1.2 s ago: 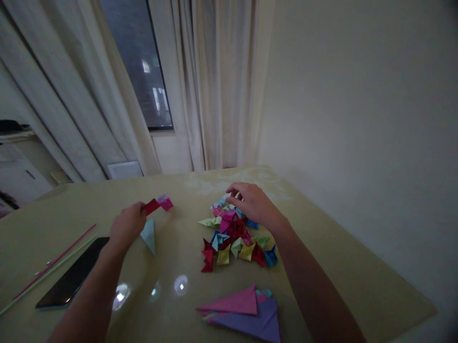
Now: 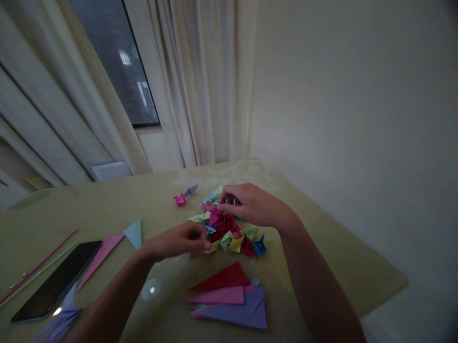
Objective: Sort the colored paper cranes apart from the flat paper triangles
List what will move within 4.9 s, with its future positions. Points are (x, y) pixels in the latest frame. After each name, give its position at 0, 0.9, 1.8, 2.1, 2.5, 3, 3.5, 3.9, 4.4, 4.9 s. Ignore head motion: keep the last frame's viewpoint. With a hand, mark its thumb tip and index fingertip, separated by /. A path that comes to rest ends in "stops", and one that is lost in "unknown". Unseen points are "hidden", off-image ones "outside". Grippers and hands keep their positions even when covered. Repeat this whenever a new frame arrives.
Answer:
magenta paper crane: (180, 200) (213, 194) (218, 213) stops
small purple paper crane: (190, 191) hidden (193, 187) (213, 181) (216, 190) (216, 187) (219, 201) (223, 216) stops
light blue paper triangle: (135, 233) (135, 233) (135, 233) (135, 233) (135, 233) (135, 233) (139, 242) (143, 242) (196, 198) (204, 187)
left hand: (210, 242)/(199, 246) (207, 194)/(206, 189) (190, 194)/(191, 193) (206, 189)/(206, 186) (209, 191)/(210, 179) (214, 195)/(215, 195) (148, 226)/(148, 220) (153, 226)/(158, 217) (191, 202)/(187, 197) (198, 204)/(197, 210)
right hand: (220, 208)/(222, 208) (219, 194)/(217, 195) (225, 198)/(222, 191) (214, 191)/(216, 179) (217, 189)/(213, 190) (217, 188)/(213, 189) (224, 193)/(223, 192) (227, 187)/(227, 186) (194, 214)/(193, 205) (209, 187)/(212, 191)

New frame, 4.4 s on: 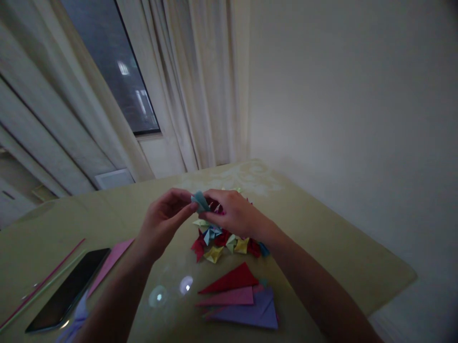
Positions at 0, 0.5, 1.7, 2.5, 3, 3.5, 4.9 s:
light blue paper triangle: (200, 201) (208, 190) (240, 293) stops
pink paper triangle: (112, 259) (112, 259) (130, 251) (210, 204) (218, 229) (233, 280) (233, 280)
large lavender paper crane: (76, 321) (76, 321) (76, 321) (76, 321) (76, 321) hidden (216, 259)
left hand: (196, 206)/(192, 201) (203, 207)/(202, 213) (124, 273)/(127, 269) (209, 219)/(208, 225) (189, 241)/(195, 236) unknown
right hand: (199, 217)/(197, 208) (213, 190)/(216, 193) (227, 184)/(229, 192) (218, 191)/(217, 183) (222, 220)/(223, 218) (235, 262)/(241, 259) (223, 252)/(219, 250)

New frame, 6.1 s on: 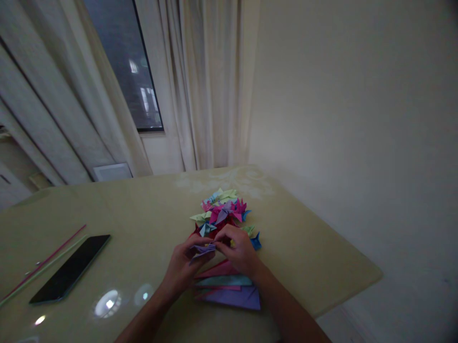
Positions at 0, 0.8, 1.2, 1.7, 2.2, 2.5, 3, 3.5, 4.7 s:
large lavender paper crane: (205, 251) (202, 250) (208, 241) (206, 246) (206, 251) (209, 249) (213, 256) (212, 259) (208, 244)
left hand: (214, 252)/(214, 244) (213, 250)/(208, 247) (187, 236)/(208, 234) (213, 249)/(210, 241) (214, 256)/(212, 243) (212, 253)/(210, 240) (213, 256)/(210, 248) (214, 261)/(210, 253) (212, 249)/(208, 243)

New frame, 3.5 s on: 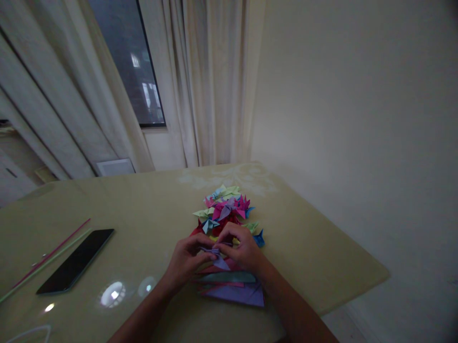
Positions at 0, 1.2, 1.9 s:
large lavender paper crane: (216, 255) (212, 240) (214, 239)
left hand: (218, 257)/(214, 248) (215, 245)/(212, 238) (217, 245)/(215, 241)

